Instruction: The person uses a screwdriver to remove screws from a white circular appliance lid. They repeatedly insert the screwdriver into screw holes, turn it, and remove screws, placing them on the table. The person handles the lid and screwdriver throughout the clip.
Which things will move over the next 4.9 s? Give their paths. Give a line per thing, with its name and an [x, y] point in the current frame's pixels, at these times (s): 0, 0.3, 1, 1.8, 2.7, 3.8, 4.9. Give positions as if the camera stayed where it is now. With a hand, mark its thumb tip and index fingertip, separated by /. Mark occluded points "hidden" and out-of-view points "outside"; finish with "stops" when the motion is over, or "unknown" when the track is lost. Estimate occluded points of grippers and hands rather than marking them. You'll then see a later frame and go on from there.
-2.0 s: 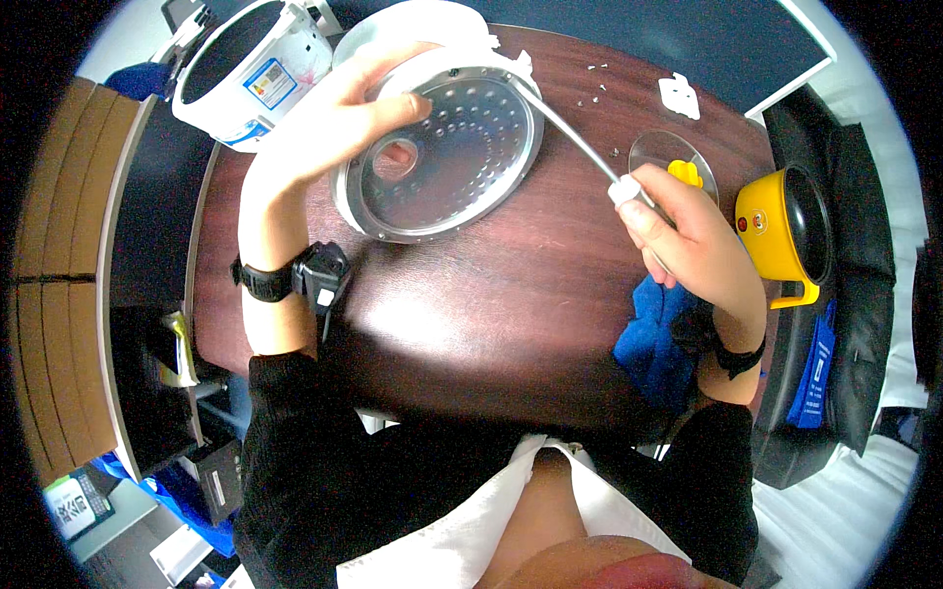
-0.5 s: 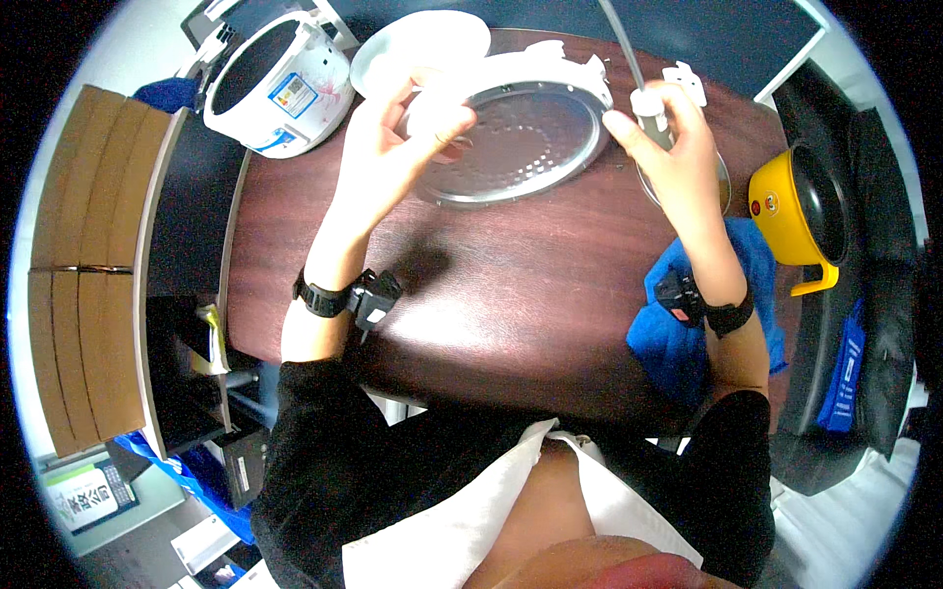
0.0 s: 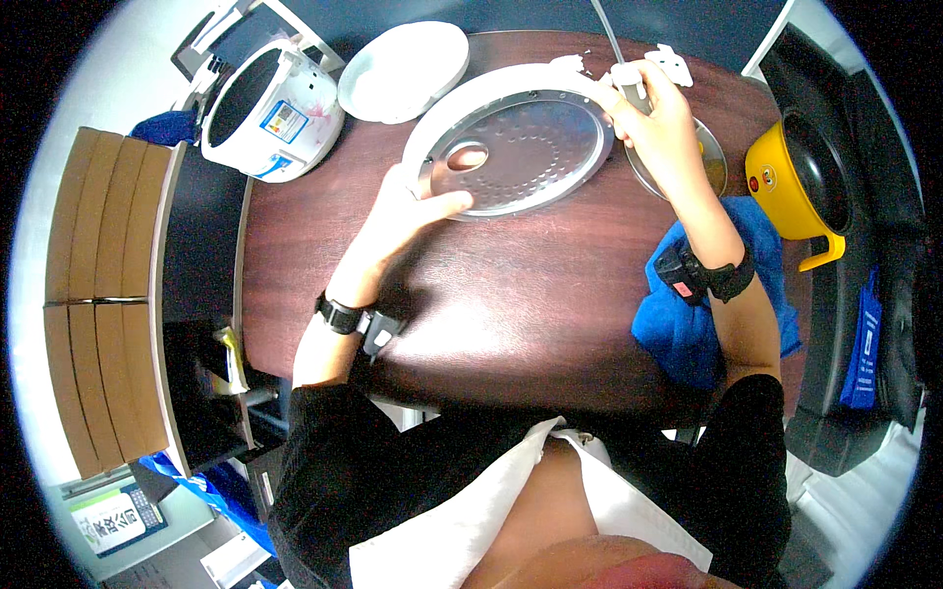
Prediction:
white round cooker lid with metal inner plate: [510, 141] [455, 136] [429, 146] [423, 151] [428, 163] [424, 159] [419, 160]
screwdriver with white and grey handle: [622, 65] [604, 72] [524, 164] [520, 177] [541, 166] [526, 169] [546, 132]
left hand: [471, 200]/[464, 147] [428, 184]/[405, 139] [412, 203]/[385, 165] [415, 221]/[390, 176] [411, 243]/[409, 229] [412, 236]/[407, 189] [405, 236]/[405, 185]
right hand: [593, 89]/[605, 82] [601, 96]/[600, 99] [536, 189]/[536, 192] [534, 201]/[528, 212] [552, 192]/[553, 185] [538, 181]/[545, 219] [549, 158]/[563, 133]

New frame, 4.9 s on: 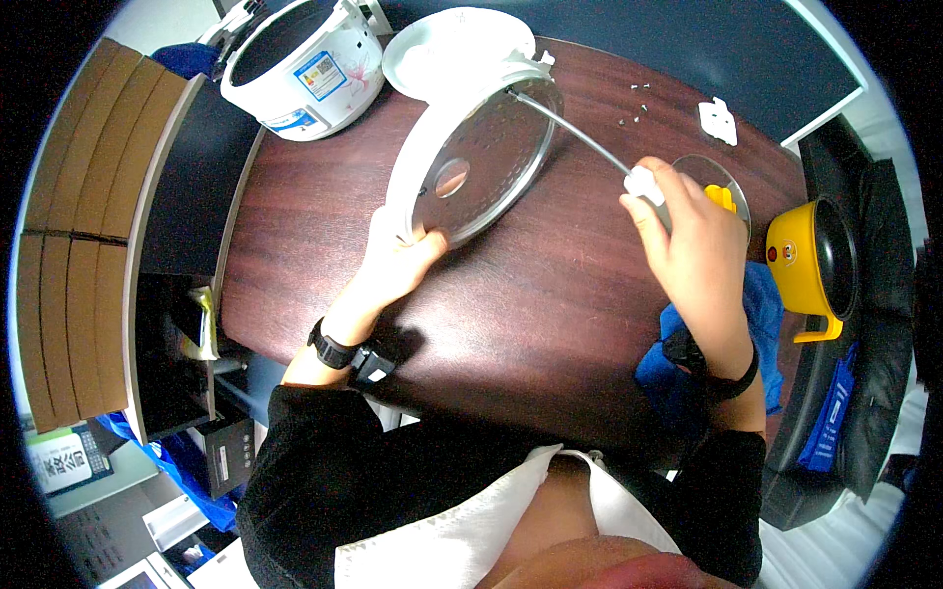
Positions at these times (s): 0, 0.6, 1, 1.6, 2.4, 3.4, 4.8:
screwdriver with white and grey handle: [628, 172] [609, 209] [628, 175] [617, 186] [614, 191] [614, 196] [636, 168]
right hand: [624, 200]/[642, 179] [616, 218]/[611, 264] [627, 204]/[643, 184] [621, 215]/[621, 195] [624, 210]/[614, 223] [624, 214]/[619, 248] [640, 197]/[662, 174]

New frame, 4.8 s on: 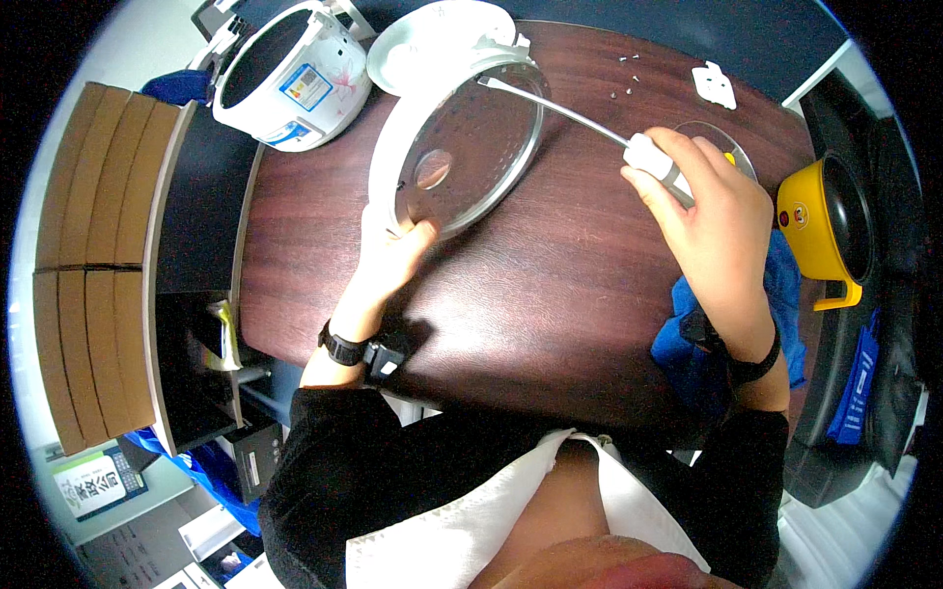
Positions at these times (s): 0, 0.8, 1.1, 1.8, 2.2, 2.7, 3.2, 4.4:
screwdriver with white and grey handle: [625, 143] [615, 150] [606, 171] [620, 178] [610, 178] [608, 179] [614, 155] [603, 157]
left hand: [432, 223]/[436, 181] [432, 223]/[431, 200] [432, 224]/[433, 190] [432, 226]/[436, 179] [433, 222]/[437, 179] [449, 207]/[436, 160] [444, 211]/[432, 169] [419, 198]/[390, 147]
right hand: [633, 173]/[654, 146] [618, 182]/[644, 161] [617, 184]/[622, 230] [644, 171]/[642, 245] [636, 171]/[637, 244] [620, 190]/[628, 243] [618, 190]/[639, 178] [610, 190]/[630, 184]

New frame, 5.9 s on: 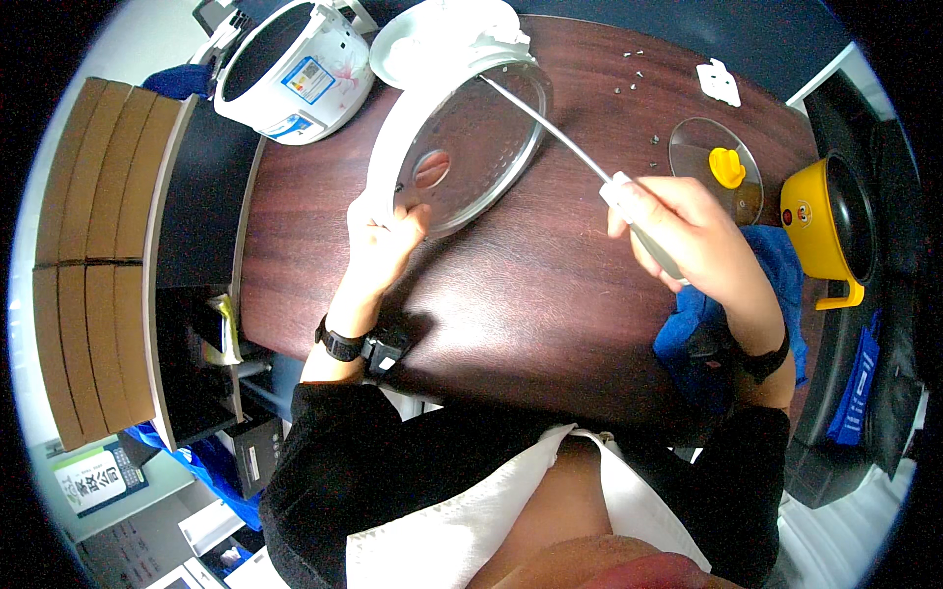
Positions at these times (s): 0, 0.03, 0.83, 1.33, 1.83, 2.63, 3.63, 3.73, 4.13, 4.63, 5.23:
white round cooker lid with metal inner plate: [460, 143] [460, 143] [459, 138] [473, 138] [481, 144] [495, 142] [482, 140] stops
screwdriver with white and grey handle: [606, 178] [607, 175] [629, 137] [624, 199] [623, 231] [610, 241] stops
small dark screw: hidden hidden hidden hidden [504, 109] [528, 99] [483, 91] [485, 91] [493, 85] [543, 89] [653, 168]
left hand: [425, 208]/[416, 210] [426, 206]/[417, 209] [428, 200]/[409, 145] [429, 185]/[400, 126] [446, 150]/[434, 112] [508, 129]/[453, 146] [492, 116]/[452, 121] [495, 115]/[453, 124] [495, 113]/[447, 131] [485, 110]/[438, 128] [477, 103]/[431, 125]
right hand: [616, 195]/[619, 227] [617, 196]/[625, 214] [641, 173]/[664, 135] [639, 225]/[653, 205] [637, 250]/[648, 228] [552, 90]/[555, 95] [536, 92]/[540, 72] [534, 91]/[543, 72] [532, 80]/[532, 97] [578, 92]/[596, 91] [661, 163]/[675, 171]

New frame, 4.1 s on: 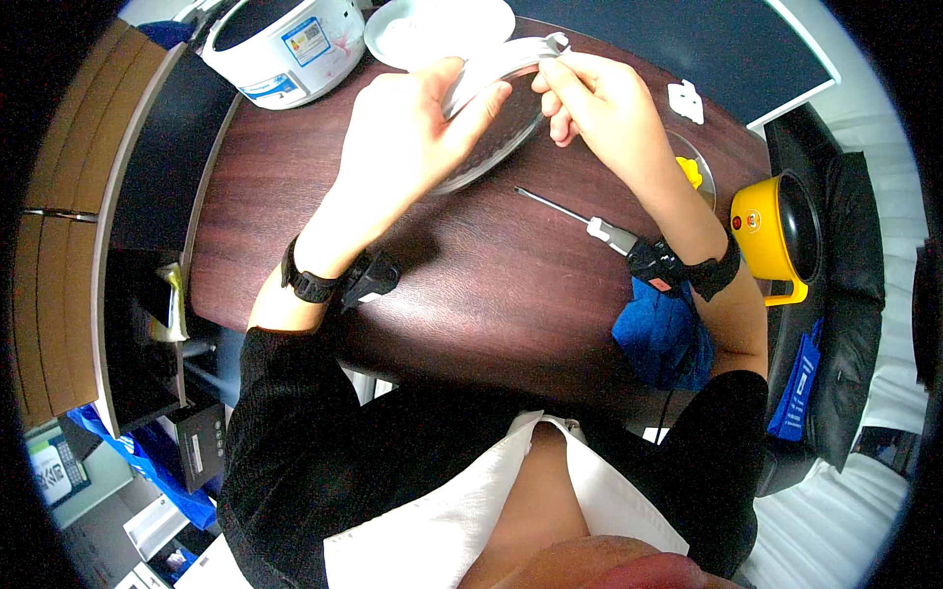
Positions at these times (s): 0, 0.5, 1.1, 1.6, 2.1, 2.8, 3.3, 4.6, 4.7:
white round cooker lid with metal inner plate: [486, 115] [490, 112] [486, 117] [486, 116] [504, 113] [477, 108] [499, 105] [518, 102] [517, 102]
screwdriver with white and grey handle: [586, 222] [586, 222] [586, 222] [586, 222] [586, 222] [586, 222] [647, 157] stops
small dark screw: [539, 63] [572, 76] [623, 167] stops
left hand: [508, 94]/[455, 103] [498, 89]/[445, 100] [492, 82]/[438, 96] [492, 84]/[436, 94] [489, 107]/[465, 74] [465, 81]/[452, 54] [484, 91]/[471, 57] [480, 121]/[491, 100] [481, 120]/[492, 99]
right hand: [541, 72]/[534, 87] [577, 90]/[590, 92] [626, 167]/[638, 175] [620, 141]/[633, 148] [544, 95]/[558, 63] [603, 226]/[616, 189] [651, 190]/[632, 194] [660, 164]/[640, 211] [660, 163]/[640, 211]

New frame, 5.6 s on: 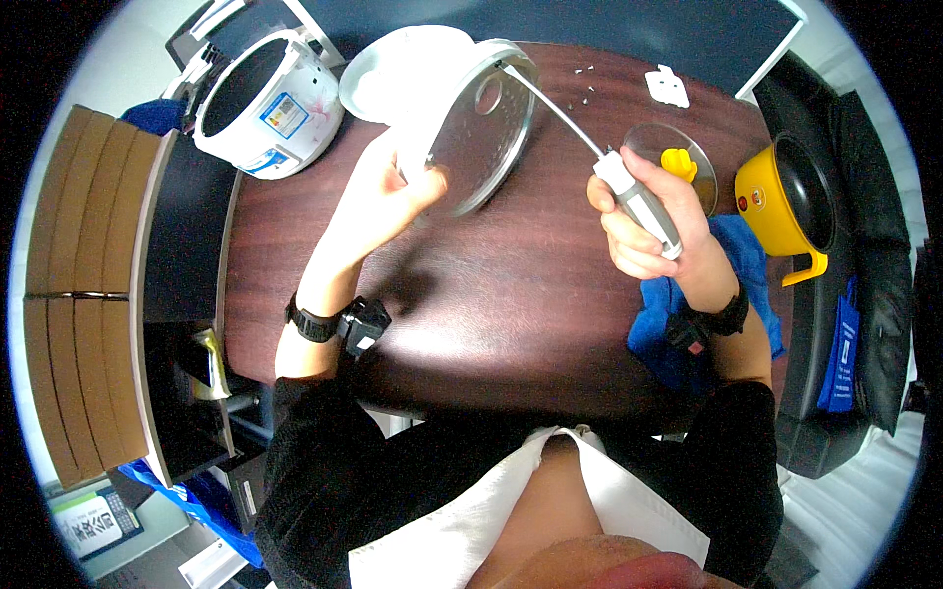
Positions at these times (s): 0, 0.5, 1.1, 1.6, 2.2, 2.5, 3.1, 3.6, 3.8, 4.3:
white round cooker lid with metal inner plate: [467, 127] [438, 106] [456, 127] [461, 119] [458, 96] [457, 95] [472, 121] [461, 105] [463, 107] [466, 115]
screwdriver with white and grey handle: [600, 155] [584, 110] [600, 121] [591, 129] [593, 120] [597, 122] [579, 130] [588, 130] stops
left hand: [440, 173]/[448, 125] [413, 164]/[422, 132] [424, 173]/[436, 137] [430, 167]/[435, 136] [437, 161]/[437, 130] [433, 168]/[436, 134] [449, 144]/[440, 132] [437, 160]/[427, 110] [439, 161]/[430, 108] [439, 166]/[434, 111]
right hand: [626, 150]/[609, 205] [609, 100]/[609, 164] [603, 142]/[625, 134] [601, 126]/[601, 179] [615, 106]/[616, 177] [621, 105]/[614, 169] [597, 123]/[588, 181] [608, 113]/[596, 175] [612, 117]/[600, 177] [597, 146]/[611, 148]

